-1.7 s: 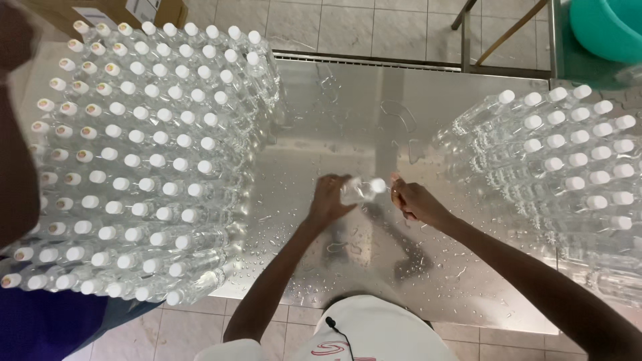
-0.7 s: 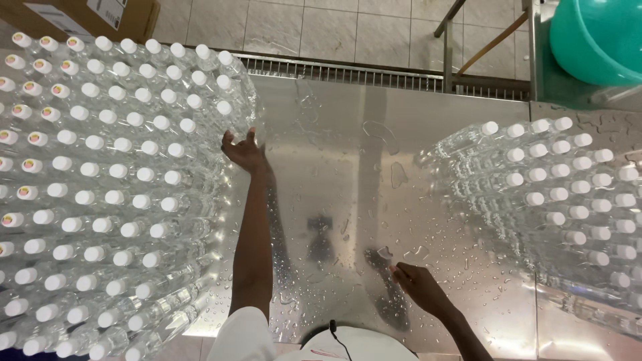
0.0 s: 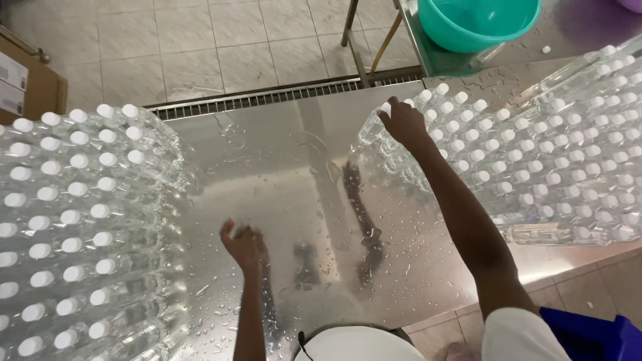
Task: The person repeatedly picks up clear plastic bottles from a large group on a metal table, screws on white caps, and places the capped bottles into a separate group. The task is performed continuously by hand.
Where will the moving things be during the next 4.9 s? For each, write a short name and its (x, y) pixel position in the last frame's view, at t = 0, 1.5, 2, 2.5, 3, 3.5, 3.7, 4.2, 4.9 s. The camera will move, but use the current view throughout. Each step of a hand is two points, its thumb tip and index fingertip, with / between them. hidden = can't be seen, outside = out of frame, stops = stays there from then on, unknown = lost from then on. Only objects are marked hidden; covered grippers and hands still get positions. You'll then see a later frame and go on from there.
clear plastic bottle with white cap: (375, 128) (398, 276) (436, 301) (424, 319) (405, 321) (374, 297) (368, 292) (233, 236) (165, 197)
left hand: (246, 229)/(229, 223) (425, 294)/(405, 275) (460, 342)/(442, 300) (446, 352)/(440, 316) (425, 350)/(421, 319) (377, 315)/(386, 290) (364, 302)/(377, 279) (259, 236)/(222, 225) (182, 195)/(158, 205)
right hand: (377, 117)/(389, 108) (462, 263)/(449, 248) (461, 281)/(468, 284) (459, 301)/(456, 289) (438, 299)/(435, 284) (399, 292)/(416, 304) (397, 283)/(417, 301) (400, 279)/(409, 303) (380, 287)/(386, 308)

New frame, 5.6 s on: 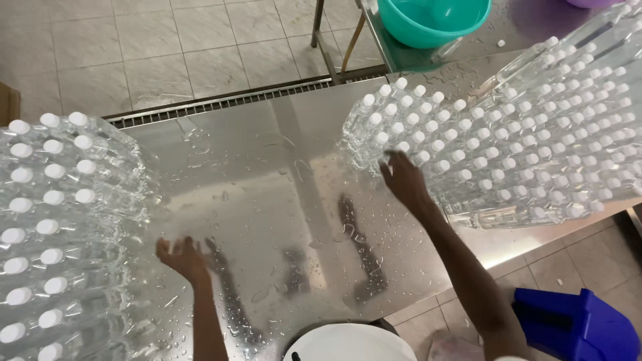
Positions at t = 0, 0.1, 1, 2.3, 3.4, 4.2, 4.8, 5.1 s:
clear plastic bottle with white cap: (370, 153) (374, 152) (383, 238) (386, 262) (389, 276) (381, 304) (365, 309) (350, 305)
left hand: (187, 237)/(152, 242) (217, 257)/(185, 256) (399, 257)/(386, 244) (414, 282)/(380, 264) (394, 307)/(368, 272) (393, 333)/(387, 309) (379, 348)/(363, 307) (356, 337)/(352, 303)
right hand: (378, 170)/(383, 162) (376, 144)/(384, 139) (428, 195)/(411, 194) (453, 258)/(438, 238) (410, 245)/(422, 256) (399, 256)/(417, 268) (392, 280)/(391, 271) (372, 264)/(382, 270)

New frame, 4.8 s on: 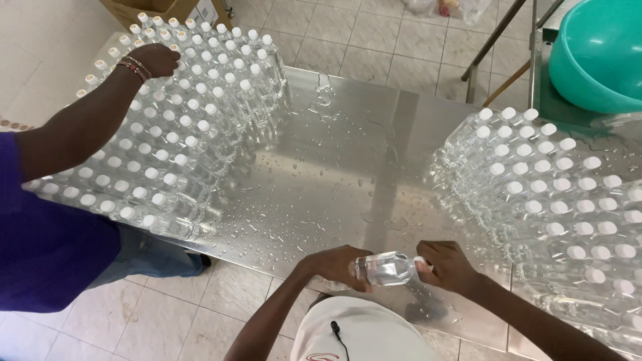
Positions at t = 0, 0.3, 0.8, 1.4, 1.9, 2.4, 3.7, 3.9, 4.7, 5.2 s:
clear plastic bottle with white cap: (379, 270) (369, 263) (363, 247) (304, 166) (251, 128) (248, 118) stops
clear plastic bottle with white cap: hidden hidden hidden hidden hidden (468, 132) (384, 245) (383, 246) (424, 275) (429, 272)
left hand: (372, 297)/(378, 268) (358, 284)/(371, 265) (348, 265)/(360, 256) (316, 179)/(302, 156) (270, 123)/(232, 128) (239, 129)/(241, 130) (398, 246)/(392, 249) (399, 248)/(393, 249) (428, 308)/(425, 276) (428, 306)/(427, 275)
right hand: (417, 268)/(421, 265) (407, 245)/(414, 259) (397, 231)/(409, 251) (403, 205)/(402, 235) (425, 195)/(424, 210) (480, 120)/(496, 116) (449, 262)/(446, 247) (452, 272)/(448, 262) (457, 275)/(465, 268) (463, 280)/(464, 265)

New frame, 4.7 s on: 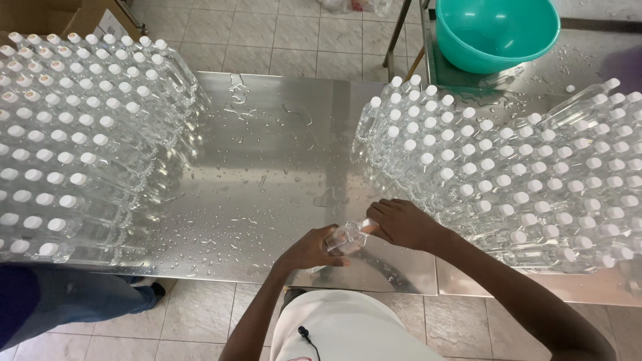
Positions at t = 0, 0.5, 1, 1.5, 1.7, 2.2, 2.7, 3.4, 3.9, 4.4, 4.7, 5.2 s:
clear plastic bottle with white cap: (343, 242) (346, 238) (326, 259) (311, 258) (295, 275) (294, 228) (207, 174) (157, 155) (150, 149) stops
clear plastic bottle with white cap: (365, 127) (365, 127) (365, 127) (365, 127) (365, 127) (365, 127) (365, 127) (365, 127) (365, 127) (360, 132) (334, 173) (331, 231)
left hand: (349, 271)/(345, 243) (347, 268)/(347, 241) (327, 286)/(334, 258) (309, 289)/(320, 262) (286, 299)/(314, 276) (301, 250)/(300, 225) (224, 180)/(197, 168) (169, 155)/(148, 161) (176, 157)/(161, 162) (242, 218)/(230, 214) (306, 222)/(286, 194) (347, 230)/(337, 226)
right hand: (367, 233)/(376, 227) (371, 235)/(372, 224) (356, 259)/(363, 235) (338, 248)/(351, 244) (324, 283)/(333, 254) (323, 215)/(333, 228) (316, 199)/(320, 225) (308, 229)/(315, 242) (350, 171)/(355, 173) (357, 117)/(368, 113) (334, 162)/(346, 158) (387, 201)/(390, 200)

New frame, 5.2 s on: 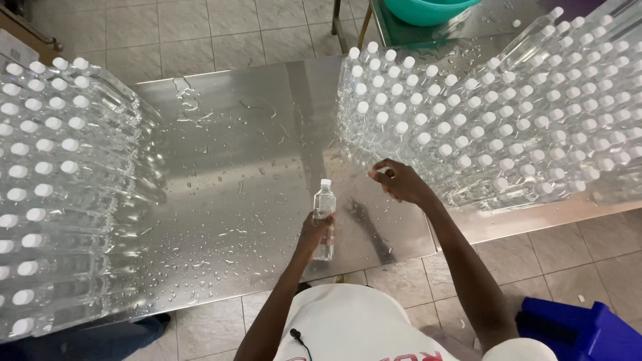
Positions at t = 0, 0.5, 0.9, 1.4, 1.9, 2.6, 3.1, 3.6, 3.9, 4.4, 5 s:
clear plastic bottle with white cap: (323, 220) (332, 223) (354, 223) (351, 228) (341, 233) (322, 263) (296, 280) (263, 244) (229, 222) (119, 211) (103, 201)
left hand: (341, 217)/(329, 213) (351, 223)/(334, 216) (379, 252)/(362, 218) (364, 260)/(350, 221) (352, 265)/(341, 225) (327, 295)/(340, 263) (295, 301)/(316, 280) (274, 260)/(256, 238) (235, 235)/(231, 211) (141, 197)/(100, 208) (114, 196)/(91, 211)
right hand: (375, 180)/(377, 177) (414, 203)/(411, 200) (393, 212)/(382, 193) (373, 213)/(392, 214) (375, 234)/(370, 213) (350, 255)/(357, 235) (321, 268)/(321, 244) (264, 222)/(280, 231) (248, 207)/(264, 221) (280, 223)/(283, 237) (282, 233)/(281, 240)

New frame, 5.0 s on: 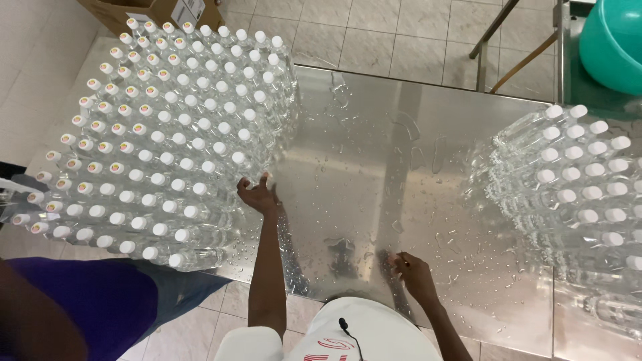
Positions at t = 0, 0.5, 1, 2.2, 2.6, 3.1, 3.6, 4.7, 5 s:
clear plastic bottle with white cap: hidden hidden (568, 275) (568, 275) (568, 275) (583, 293) (516, 281) (463, 245) (461, 245)
left hand: (264, 171)/(242, 177) (311, 215)/(296, 203) (466, 313)/(504, 316) outside (542, 342)/(508, 352) (554, 335)/(528, 351) (585, 336)/(573, 335) (433, 305)/(437, 308) (426, 301)/(428, 304)
right hand: (398, 263)/(392, 268) (461, 275)/(453, 282) (513, 312)/(512, 292) outside outside (613, 304)/outside (586, 310)/(563, 311) (480, 265)/(492, 264) (478, 265)/(489, 263)

